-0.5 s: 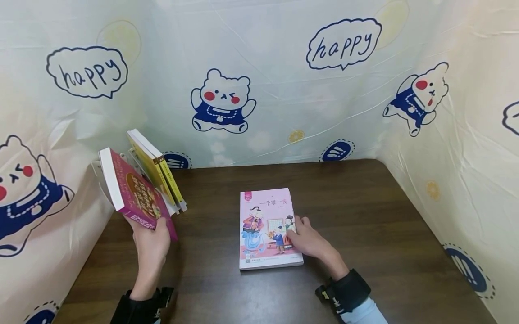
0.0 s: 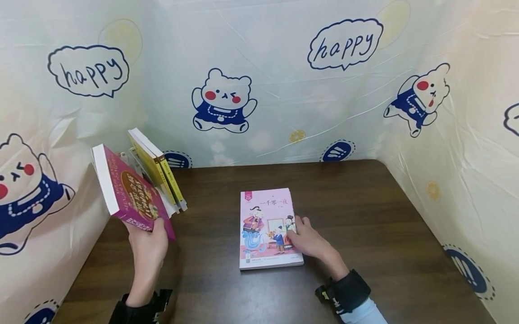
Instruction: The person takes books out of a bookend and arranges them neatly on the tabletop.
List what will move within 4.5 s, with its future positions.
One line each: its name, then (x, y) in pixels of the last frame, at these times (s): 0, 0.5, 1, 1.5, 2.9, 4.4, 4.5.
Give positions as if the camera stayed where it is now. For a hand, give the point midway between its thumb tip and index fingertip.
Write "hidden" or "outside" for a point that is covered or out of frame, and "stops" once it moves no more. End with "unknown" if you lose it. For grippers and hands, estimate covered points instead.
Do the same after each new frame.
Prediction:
magenta fairy-tale book: (133, 192) (129, 190) (131, 191) (134, 190) (163, 192) (189, 190) (189, 190)
left hand: (133, 207) (131, 208) (134, 211) (138, 212) (166, 216) (188, 213) (189, 213)

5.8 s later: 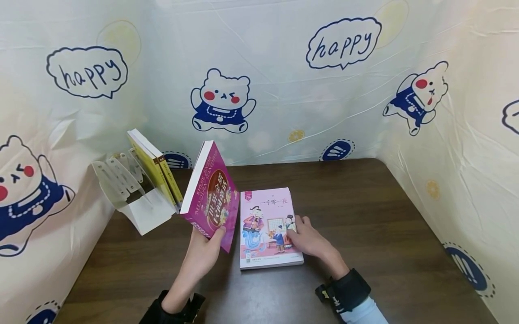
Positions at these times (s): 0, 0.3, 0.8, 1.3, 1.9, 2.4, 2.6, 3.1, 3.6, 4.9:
magenta fairy-tale book: (213, 195) (216, 196) (220, 197) (225, 199) (230, 204) (232, 208) stops
left hand: (209, 218) (213, 217) (216, 218) (221, 219) (224, 219) (221, 219) (220, 219) (221, 216) (218, 213) (211, 210)
right hand: (284, 225) (285, 224) (284, 214) (272, 199) (251, 193) (248, 195) (248, 196) (247, 198) (248, 200) (251, 201)

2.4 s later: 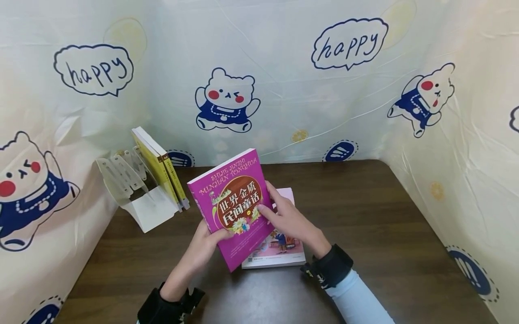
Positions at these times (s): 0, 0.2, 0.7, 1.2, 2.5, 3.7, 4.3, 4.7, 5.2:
magenta fairy-tale book: (235, 207) (235, 208) (237, 208) (238, 208) (238, 206) (245, 204) (249, 206) (252, 206) (256, 208)
left hand: (224, 218) (223, 218) (224, 215) (221, 212) (214, 209) (213, 204) (216, 206) (219, 205) (222, 207)
right hand: (251, 194) (251, 195) (250, 198) (251, 199) (254, 200) (260, 201) (263, 203) (266, 205) (270, 206)

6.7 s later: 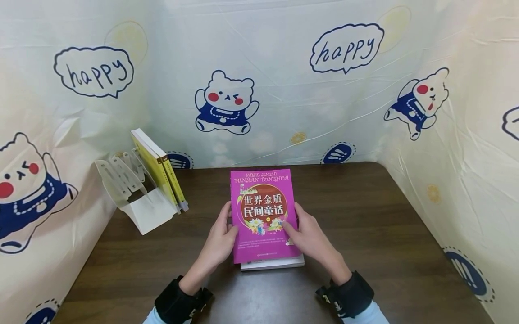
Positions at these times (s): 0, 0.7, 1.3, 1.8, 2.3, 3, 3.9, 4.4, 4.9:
magenta fairy-tale book: (264, 215) (268, 218) (269, 221) (269, 221) (270, 222) (270, 224) stops
left hand: (227, 212) (232, 213) (233, 215) (234, 215) (234, 215) (233, 218) stops
right hand: (277, 213) (280, 216) (280, 219) stops

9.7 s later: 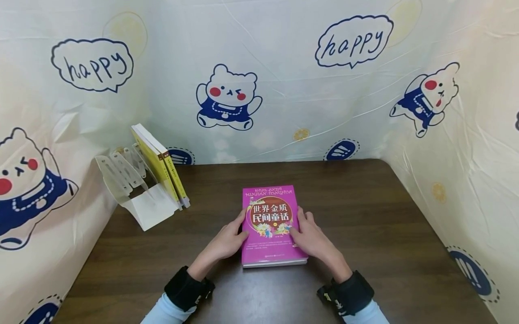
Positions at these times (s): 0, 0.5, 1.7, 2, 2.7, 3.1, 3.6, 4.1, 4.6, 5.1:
left hand: (241, 219) (240, 217) (222, 205) (210, 198) (171, 191) (163, 190) stops

